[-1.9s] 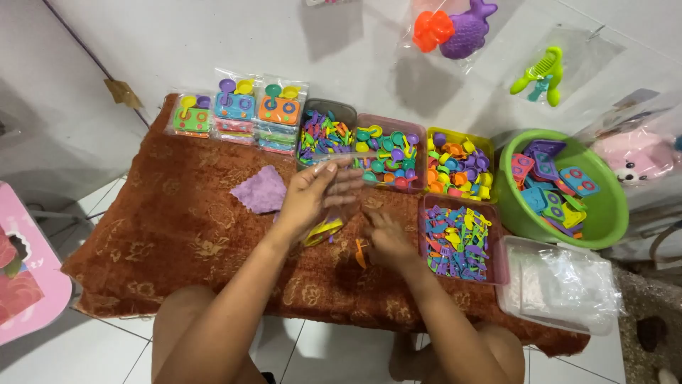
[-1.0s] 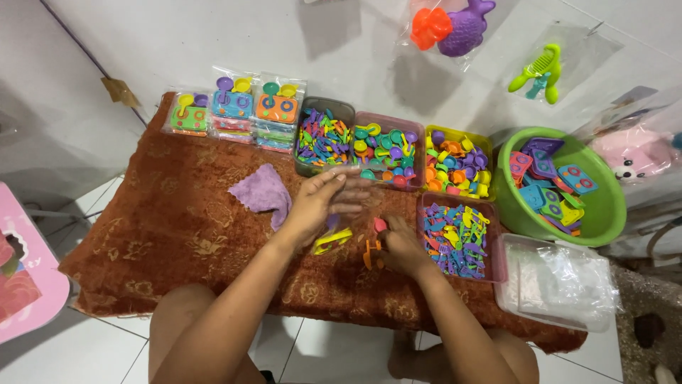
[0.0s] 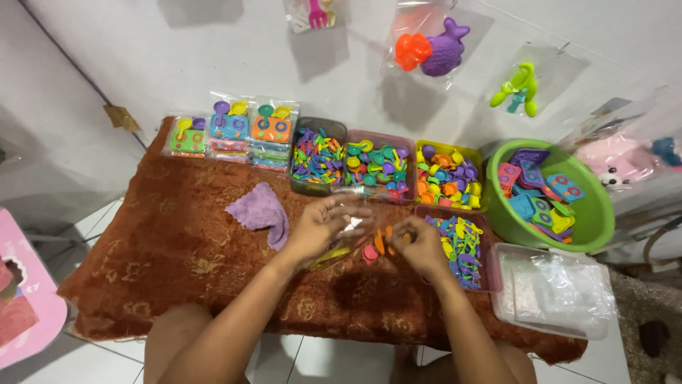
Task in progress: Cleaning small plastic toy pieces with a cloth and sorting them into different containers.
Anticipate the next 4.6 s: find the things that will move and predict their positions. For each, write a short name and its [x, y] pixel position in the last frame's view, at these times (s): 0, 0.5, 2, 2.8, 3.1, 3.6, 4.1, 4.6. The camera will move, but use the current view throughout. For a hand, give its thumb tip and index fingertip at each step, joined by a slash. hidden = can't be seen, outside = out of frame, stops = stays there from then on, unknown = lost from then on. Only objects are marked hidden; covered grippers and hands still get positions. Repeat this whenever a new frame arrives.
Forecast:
clear plastic bag: [350, 222] [376, 238] [370, 234] [382, 223] [385, 229] [387, 233] [378, 232] [377, 233]
yellow toy stove: [331, 256] [342, 272] [361, 270] [371, 255] [361, 272] [364, 272] [356, 272] [355, 270]
orange toy utensil set: [386, 240] [427, 217] [374, 220] [389, 209] [390, 210] [394, 223] [380, 217] [375, 223]
left hand: [347, 221]/[356, 194] [373, 243]/[384, 217] [367, 230]/[375, 205] [368, 254]/[377, 225] [366, 250]/[381, 230] [365, 258]/[384, 242] [362, 254]/[376, 237] [370, 238]/[370, 231]
right hand: [393, 243]/[392, 232] [437, 219]/[455, 203] [371, 249]/[371, 223] [384, 230]/[386, 211] [396, 223]/[395, 204] [417, 208]/[403, 203] [393, 219]/[391, 212] [388, 216]/[385, 210]

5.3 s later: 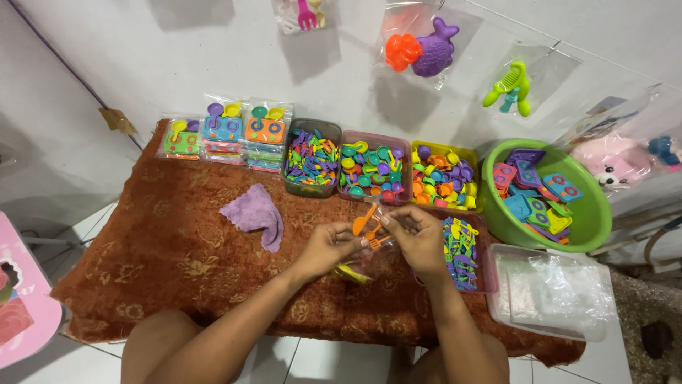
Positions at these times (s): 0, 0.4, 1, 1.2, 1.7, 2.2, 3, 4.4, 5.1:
clear plastic bag: [373, 235] [374, 234] [382, 217] [386, 219] [386, 225] [382, 215] [385, 218] [381, 219] [382, 213]
yellow toy stove: [353, 273] [351, 272] [357, 252] [356, 263] [358, 269] [360, 265] [366, 273] [371, 269] [375, 265]
orange toy utensil set: [370, 228] [373, 236] [380, 222] [386, 221] [377, 243] [367, 232] [374, 237] stops
left hand: [367, 244]/[366, 231] [364, 231]/[367, 226] [364, 258]/[363, 238] [361, 271]/[365, 256] [361, 271]/[366, 263] [363, 262]/[364, 258] [376, 258]/[368, 267] [371, 262]/[375, 257] [373, 255]/[374, 256]
right hand: [384, 220]/[386, 215] [384, 219]/[384, 195] [395, 212]/[386, 207] [403, 209]/[397, 204] [394, 211]/[389, 202] [386, 223]/[386, 214] [388, 216]/[396, 205] [395, 212]/[400, 200] [391, 215]/[395, 200]

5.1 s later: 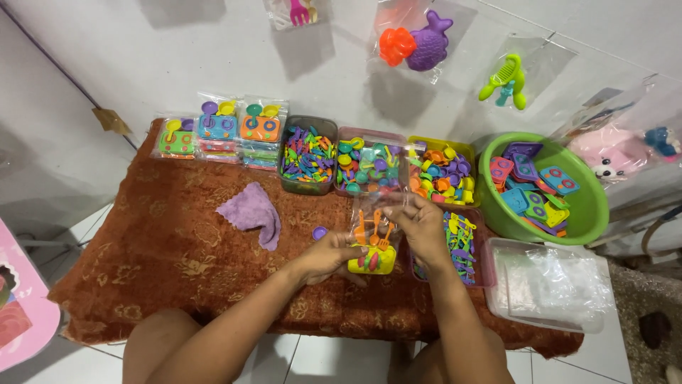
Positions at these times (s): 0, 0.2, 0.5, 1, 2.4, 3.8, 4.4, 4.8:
yellow toy stove: [372, 259] [372, 258] [372, 260] [372, 258] [366, 249] [366, 242] stops
orange toy utensil set: [374, 230] [374, 229] [376, 230] [375, 233] [364, 240] stops
left hand: [369, 249]/[371, 251] [365, 247]/[370, 248] [366, 237]/[372, 249] [359, 260]/[375, 245] [369, 259]/[369, 235] [369, 249]/[368, 227] stops
right hand: [387, 210]/[391, 195] [388, 208]/[392, 194] [369, 223]/[379, 199] [382, 206]/[381, 208] [377, 228]/[383, 216] [385, 211]/[387, 203] [391, 208]/[392, 202] [390, 208]/[391, 202]

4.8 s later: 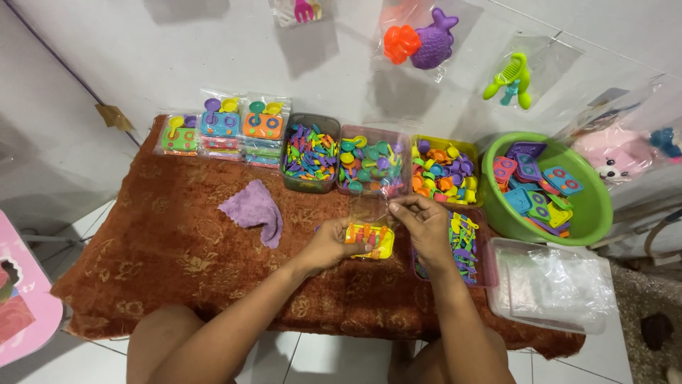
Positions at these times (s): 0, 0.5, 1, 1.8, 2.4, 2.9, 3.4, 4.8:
clear plastic bag: [375, 196] [375, 196] [378, 196] [345, 181] [312, 174] [310, 174] [309, 174] [362, 245]
yellow toy stove: [370, 241] [370, 243] [368, 242] [361, 221] [328, 217] [316, 223] [317, 222] [341, 283]
purple toy pan: [320, 232] [320, 232] [320, 232] [320, 232] [320, 232] [317, 244] [344, 217] [385, 225]
left hand: [374, 250]/[372, 227] [371, 245]/[370, 232] [372, 248]/[368, 232] [370, 231]/[316, 190] [313, 184]/[326, 173] [308, 177]/[322, 172] [316, 181]/[328, 178] [366, 245]/[376, 241]
right hand: [392, 207]/[392, 202] [391, 208]/[391, 203] [389, 209]/[390, 204] [367, 214]/[369, 212] [353, 226]/[356, 226] [323, 248]/[323, 234] [354, 224]/[355, 219] [387, 217]/[392, 214]

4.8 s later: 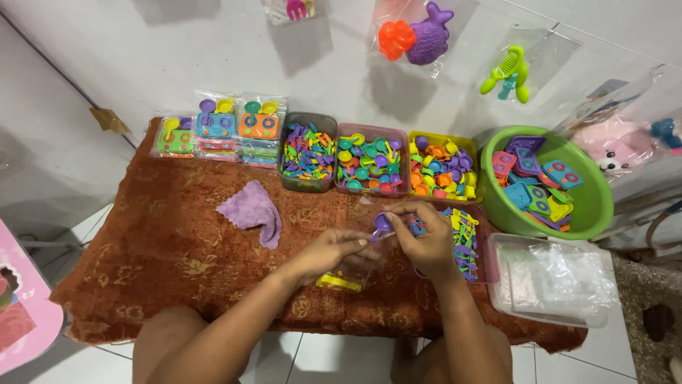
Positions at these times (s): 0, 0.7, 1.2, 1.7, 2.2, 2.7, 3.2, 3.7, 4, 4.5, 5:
clear plastic bag: [360, 243] [364, 235] [382, 222] [386, 217] [382, 209] [350, 190] [345, 186] [340, 178] [343, 178] [356, 190] [364, 205]
yellow toy stove: [340, 282] [347, 277] [361, 257] [366, 260] [367, 254] [360, 236] [357, 234] [354, 230] [352, 228] [349, 233] [352, 252]
purple toy pan: [382, 224] [376, 225] [400, 217] [404, 216] [379, 237] [360, 210] [356, 209] [355, 208] [358, 208] [359, 213] [366, 240]
pink toy pot: hidden hidden hidden hidden hidden [363, 251] [363, 251] [363, 251] [363, 251] [363, 250] [398, 195]
left hand: [364, 244]/[374, 239] [362, 235]/[372, 232] [368, 264]/[372, 242] [370, 269]/[376, 252] [363, 257]/[369, 238] [356, 234]/[356, 214] [356, 230]/[354, 212] [344, 222]/[351, 208] [343, 212]/[349, 204] [347, 217]/[349, 206] [347, 249]/[359, 228]
right hand: [385, 215]/[389, 212] [375, 211]/[372, 204] [403, 201]/[404, 198] [406, 196]/[409, 185] [393, 207]/[391, 195] [377, 234]/[381, 214] [373, 232]/[381, 217] [384, 232]/[383, 223] [385, 232]/[382, 222] [367, 259]/[366, 248] [417, 192]/[411, 186]

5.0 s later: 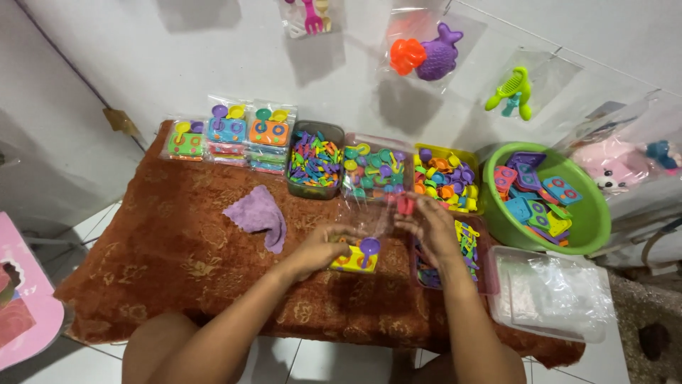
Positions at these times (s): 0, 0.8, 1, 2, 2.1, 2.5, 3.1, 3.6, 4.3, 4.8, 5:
clear plastic bag: [368, 213] [389, 243] [394, 243] [395, 245] [395, 244] [394, 247] [394, 247] [394, 240] [380, 226] [377, 219] [377, 219]
yellow toy stove: [355, 259] [361, 292] [363, 295] [364, 294] [363, 295] [362, 296] [362, 294] [368, 282] [366, 270] stops
purple toy pan: [369, 247] [380, 284] [380, 286] [383, 285] [383, 285] [384, 286] [383, 285] [385, 275] [380, 257] stops
pink toy pot: [402, 204] [440, 198] [442, 205] [426, 215] [425, 216] [426, 218] [422, 221] [406, 231] [383, 241] [378, 237] [377, 238]
left hand: [350, 255]/[362, 236] [360, 281]/[377, 275] [362, 283]/[375, 283] [364, 283]/[380, 280] [362, 282]/[377, 277] [363, 283]/[375, 279] [362, 280]/[376, 275] [363, 280]/[381, 255] [368, 268]/[375, 241] [363, 263]/[368, 232] [363, 264]/[368, 231]
right hand: [419, 203]/[414, 197] [436, 198]/[441, 182] [428, 206]/[436, 188] [422, 213]/[426, 201] [420, 215]/[425, 201] [422, 216]/[424, 204] [420, 219]/[422, 210] [422, 210]/[424, 215] [395, 233]/[405, 211] [380, 241]/[386, 226] [381, 241]/[385, 226]

